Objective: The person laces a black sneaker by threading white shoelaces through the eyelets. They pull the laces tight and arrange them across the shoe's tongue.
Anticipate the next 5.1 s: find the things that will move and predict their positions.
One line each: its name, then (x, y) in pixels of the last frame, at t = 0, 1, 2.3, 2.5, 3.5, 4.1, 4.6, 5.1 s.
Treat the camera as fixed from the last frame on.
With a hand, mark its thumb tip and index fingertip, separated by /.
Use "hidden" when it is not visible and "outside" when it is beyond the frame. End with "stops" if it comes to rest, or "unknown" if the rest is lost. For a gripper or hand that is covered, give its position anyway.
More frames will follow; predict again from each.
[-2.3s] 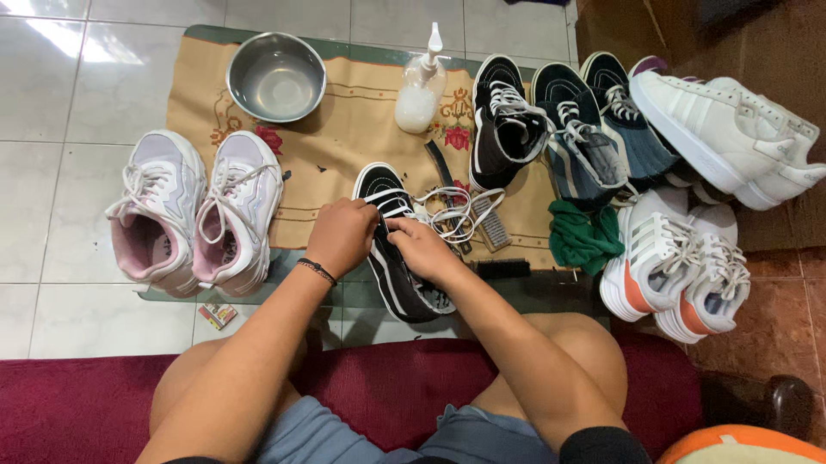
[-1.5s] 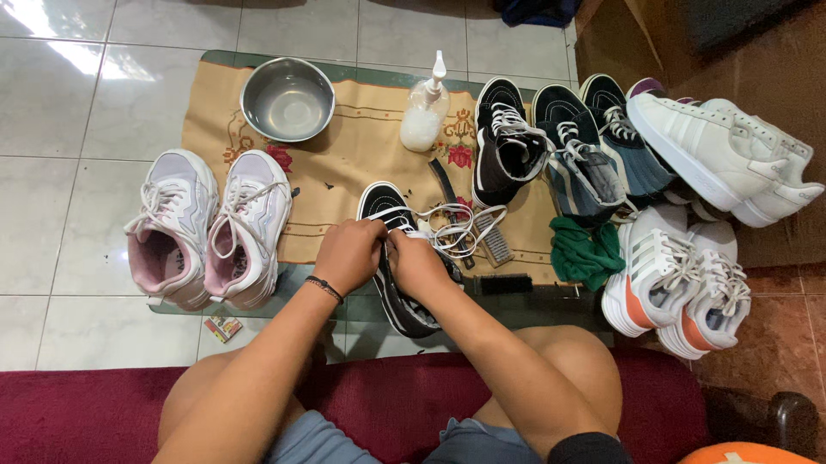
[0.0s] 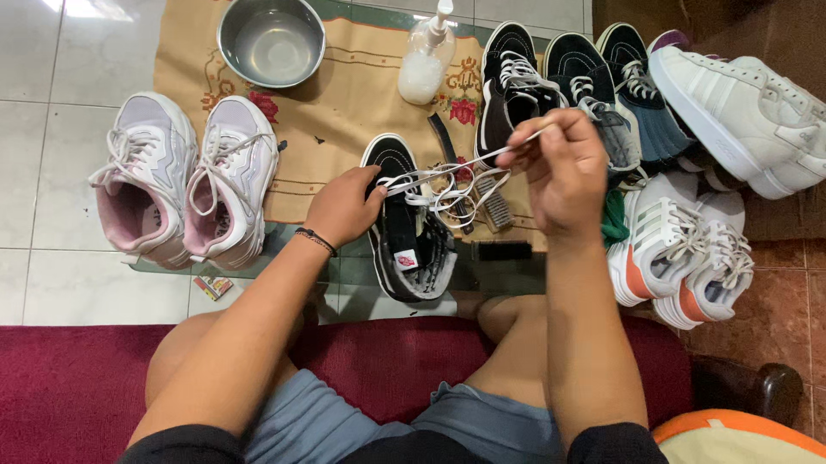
white shoelace: (441, 191) hidden (400, 195) (394, 196) (409, 198) (446, 184) (443, 189) (429, 191)
left hand: (381, 188)/(379, 169) (386, 192)/(382, 181) (338, 213)/(340, 215) (340, 185)/(338, 189) (389, 208)/(370, 202) (385, 229)/(367, 232) (400, 204)/(388, 186) (420, 191)/(427, 194)

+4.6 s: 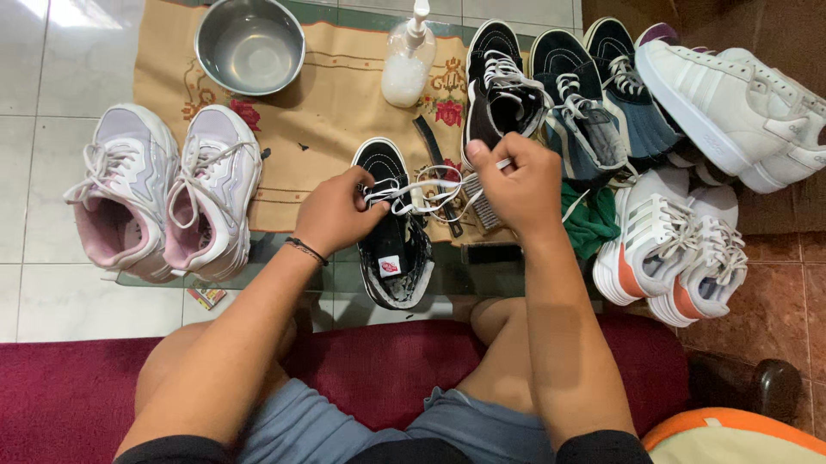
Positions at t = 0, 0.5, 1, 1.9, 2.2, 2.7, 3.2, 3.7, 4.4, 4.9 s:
white shoelace: (426, 193) (411, 196) (374, 173) (391, 199) (377, 184) (378, 188) (376, 194) (395, 182) (386, 201) (393, 212)
left hand: (384, 210)/(372, 191) (401, 197)/(409, 199) (247, 113)/(249, 102) (383, 188)/(390, 179) (338, 161)/(339, 146) (346, 167)/(351, 158) (304, 149)/(311, 134) (384, 218)/(385, 208) (383, 206)/(375, 215) (383, 221)/(381, 229)
right hand: (472, 147)/(492, 173) (403, 193)/(412, 193) (424, 168)/(425, 173) (394, 180)/(393, 193) (400, 176)/(397, 190) (398, 178)/(396, 182) (403, 211)/(407, 203) (374, 213)/(372, 208) (393, 196)/(384, 199) (380, 204)/(393, 227)

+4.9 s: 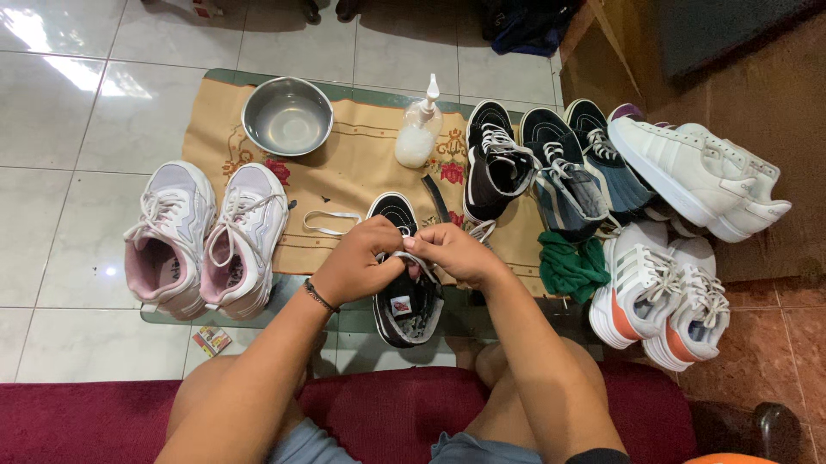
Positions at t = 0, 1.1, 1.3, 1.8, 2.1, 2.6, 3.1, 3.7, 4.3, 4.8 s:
white shoelace: (410, 251) (395, 227) (390, 224) (397, 241) (396, 242) (396, 242) (397, 244) stops
left hand: (402, 258)/(400, 265) (363, 213)/(362, 216) (223, 161)/(249, 175) (283, 176)/(269, 168) (387, 256)/(378, 247) (383, 254)/(375, 252) (384, 256)/(376, 261) (372, 262)/(364, 275) (294, 275)/(288, 281) (339, 259)/(332, 240)
right hand: (400, 243)/(411, 263) (473, 180)/(465, 199) (621, 168)/(603, 190) (547, 170)/(606, 172) (417, 229)/(415, 190) (411, 245)/(392, 227) (415, 244)/(418, 241) (445, 247)/(447, 257) (486, 269)/(492, 277) (482, 240)/(496, 255)

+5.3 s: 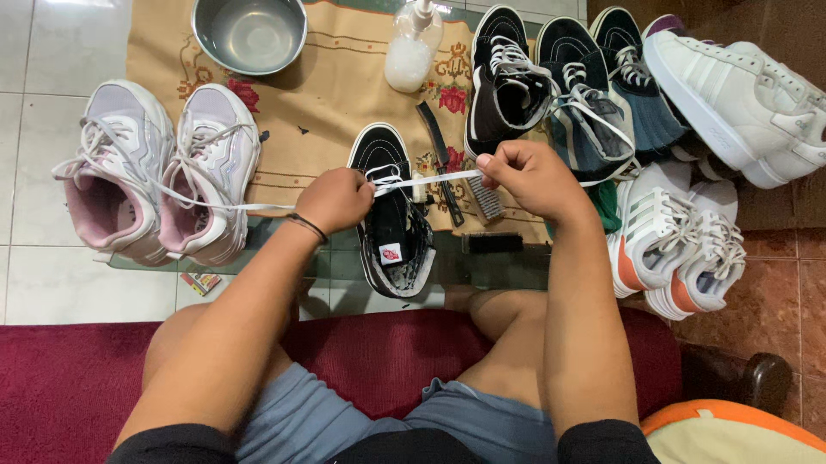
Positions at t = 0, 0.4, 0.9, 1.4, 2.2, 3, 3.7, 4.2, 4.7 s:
black high-top sneaker: (390, 213) (390, 213) (389, 214) (348, 194) (184, 124) (280, 172) (344, 199) stops
white shoelace: (398, 183) (395, 190) (402, 188) (388, 160) (338, 119) (346, 172) (383, 175) (389, 174) (390, 173)
left hand: (370, 188)/(367, 199) (363, 196)/(353, 209) (427, 208)/(400, 220) (342, 192)/(350, 179) (145, 118)/(148, 99) (273, 164)/(282, 151) (359, 210)/(369, 193) stops
right hand: (480, 158)/(490, 184) (494, 196)/(517, 209) (489, 172)/(513, 180) (488, 145)/(505, 179) (604, 166)/(606, 175) (489, 147)/(478, 136) (396, 191)/(380, 191) (383, 205)/(367, 211) (388, 199)/(377, 196)

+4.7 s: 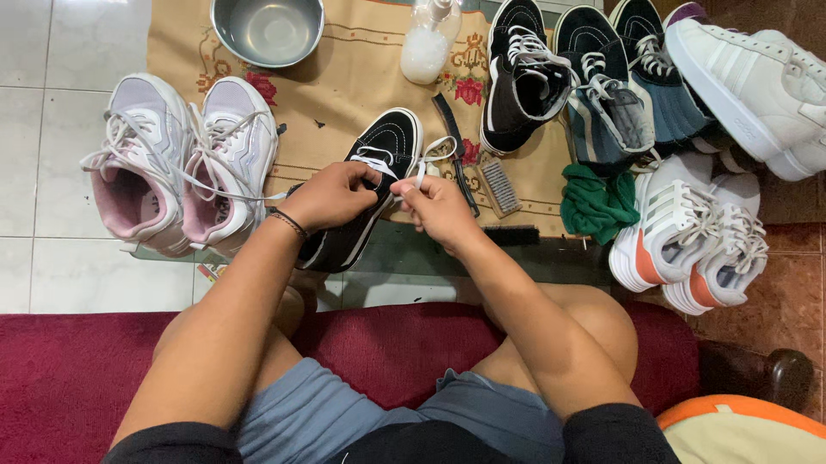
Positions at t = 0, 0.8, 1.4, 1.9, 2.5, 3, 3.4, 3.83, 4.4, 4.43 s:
black high-top sneaker: (361, 189) (364, 192) (368, 194) (371, 194) (372, 197) (371, 196) (378, 188) stops
white shoelace: (407, 165) (399, 170) (394, 169) (395, 171) (401, 181) (396, 175) (369, 160) (357, 163) (375, 158) (375, 158)
left hand: (376, 200)/(381, 189) (384, 198)/(389, 192) (385, 190)/(393, 193) (389, 192)/(386, 193) (382, 188)/(379, 191) (376, 179)/(375, 182) (324, 137)/(334, 133) (294, 119)/(279, 105) (384, 184)/(377, 177) (384, 184)/(377, 178)
right hand: (405, 191)/(393, 187) (405, 194)/(410, 190) (410, 198)/(409, 196) (404, 196)/(412, 183) (395, 206)/(420, 211) (367, 238)/(391, 245) (421, 204)/(418, 203) (419, 205)/(422, 198) (474, 141)/(526, 66) (482, 140)/(540, 60)

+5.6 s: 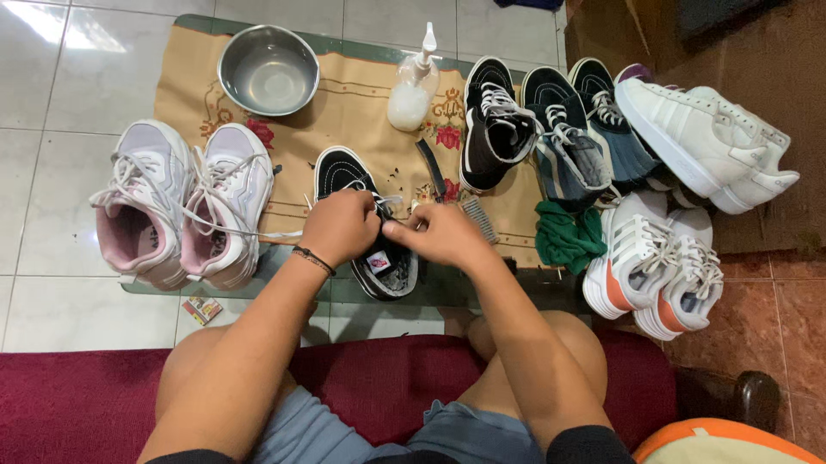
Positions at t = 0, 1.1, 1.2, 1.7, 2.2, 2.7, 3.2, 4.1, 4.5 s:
black high-top sneaker: (365, 224) (389, 170) (386, 155) (381, 142) (419, 130) (350, 206) (357, 218) stops
white shoelace: (372, 198) (376, 157) (379, 142) (384, 129) (418, 119) (356, 183) (356, 192) stops
left hand: (371, 214)/(371, 214) (298, 187)/(295, 203) (340, 181)/(333, 184) (390, 173)/(385, 170) (407, 245)/(392, 247) (374, 212)/(360, 218) (374, 227)/(366, 234) (347, 206)/(335, 196) (348, 207)/(338, 198)
right hand: (387, 231)/(409, 238) (424, 194)/(417, 173) (424, 182)/(419, 157) (428, 182)/(424, 155) (445, 171)/(447, 149) (386, 216)/(380, 200) (392, 224)/(386, 209) (471, 166)/(507, 126) (386, 225)/(395, 197)

